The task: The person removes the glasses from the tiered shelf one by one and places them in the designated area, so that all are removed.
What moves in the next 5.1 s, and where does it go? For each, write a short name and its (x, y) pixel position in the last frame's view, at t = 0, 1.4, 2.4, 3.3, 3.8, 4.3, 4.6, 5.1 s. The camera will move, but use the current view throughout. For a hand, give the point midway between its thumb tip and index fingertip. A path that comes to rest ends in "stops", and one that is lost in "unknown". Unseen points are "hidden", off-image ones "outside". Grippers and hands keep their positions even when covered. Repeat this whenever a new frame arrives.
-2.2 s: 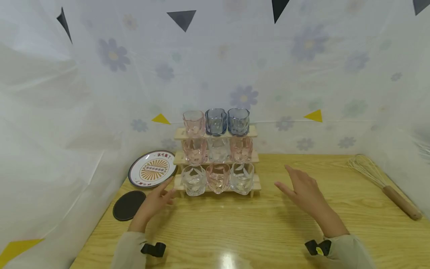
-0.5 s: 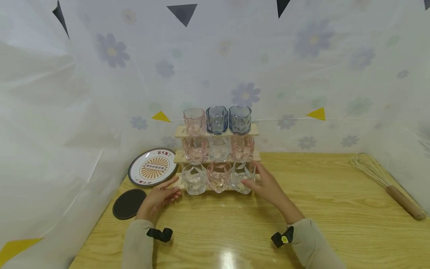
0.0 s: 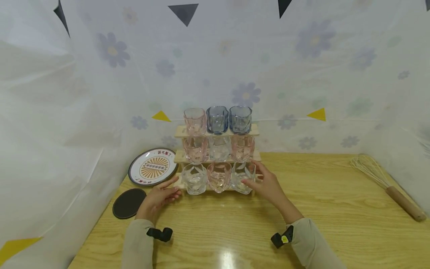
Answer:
clear faceted glass: (243, 178) (276, 172) (270, 155) stops
right hand: (247, 170) (283, 163) (277, 149) (276, 148) (278, 148) (283, 153) (282, 156) (265, 168)

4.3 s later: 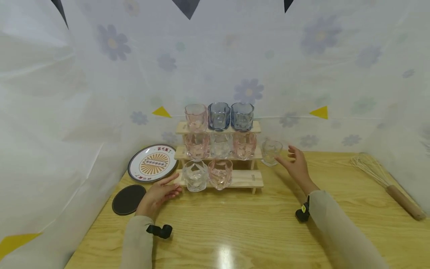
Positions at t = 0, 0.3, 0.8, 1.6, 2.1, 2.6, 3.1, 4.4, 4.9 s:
pink faceted glass: (220, 174) (220, 174) (220, 174) (220, 174) (220, 174) (220, 174) (222, 175) (253, 181) (277, 175)
right hand: (284, 151) (284, 154) (266, 166) (235, 171) (224, 166) (221, 165) (223, 167) (256, 175) (280, 168)

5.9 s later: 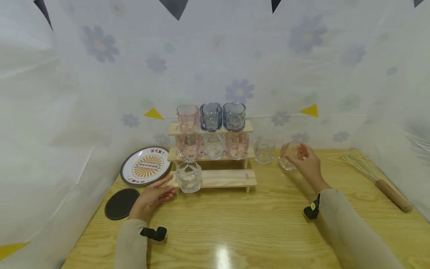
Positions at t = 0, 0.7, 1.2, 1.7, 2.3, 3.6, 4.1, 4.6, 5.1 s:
right hand: (296, 149) (291, 144) (289, 145) (289, 144) (290, 144) (263, 165) (228, 173) (204, 174) (191, 170)

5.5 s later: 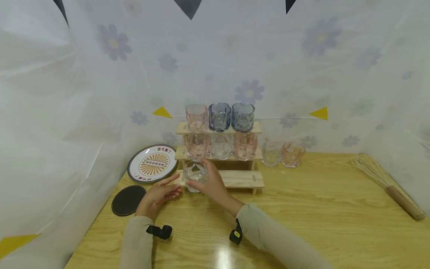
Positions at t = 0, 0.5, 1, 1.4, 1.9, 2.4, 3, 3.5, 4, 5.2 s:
clear faceted glass: (196, 176) (196, 177) (202, 181) (213, 183) (243, 186) (277, 183) (311, 175) (320, 165) (318, 158) (313, 157)
right hand: (195, 170) (196, 170) (202, 175) (214, 178) (244, 182) (282, 176) (316, 166) (326, 157) (325, 149) (318, 149)

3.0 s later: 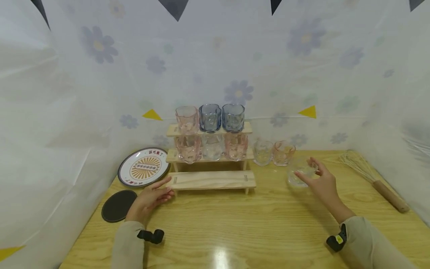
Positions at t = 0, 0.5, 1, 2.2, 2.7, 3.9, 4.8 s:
clear faceted glass: (301, 173) (309, 163) (308, 156) (303, 155) stops
right hand: (306, 164) (315, 154) (314, 147) (308, 147) (309, 147) (277, 144) (243, 140)

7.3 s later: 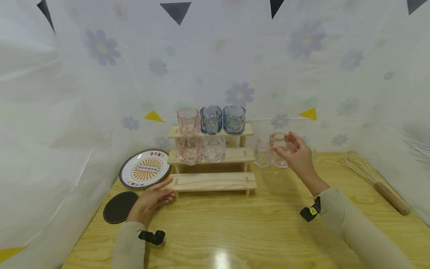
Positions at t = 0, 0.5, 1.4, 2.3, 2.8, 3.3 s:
pink faceted glass: (282, 149) (319, 149) (334, 153) (326, 159) stops
right hand: (283, 139) (321, 140) (340, 144) (334, 151) stops

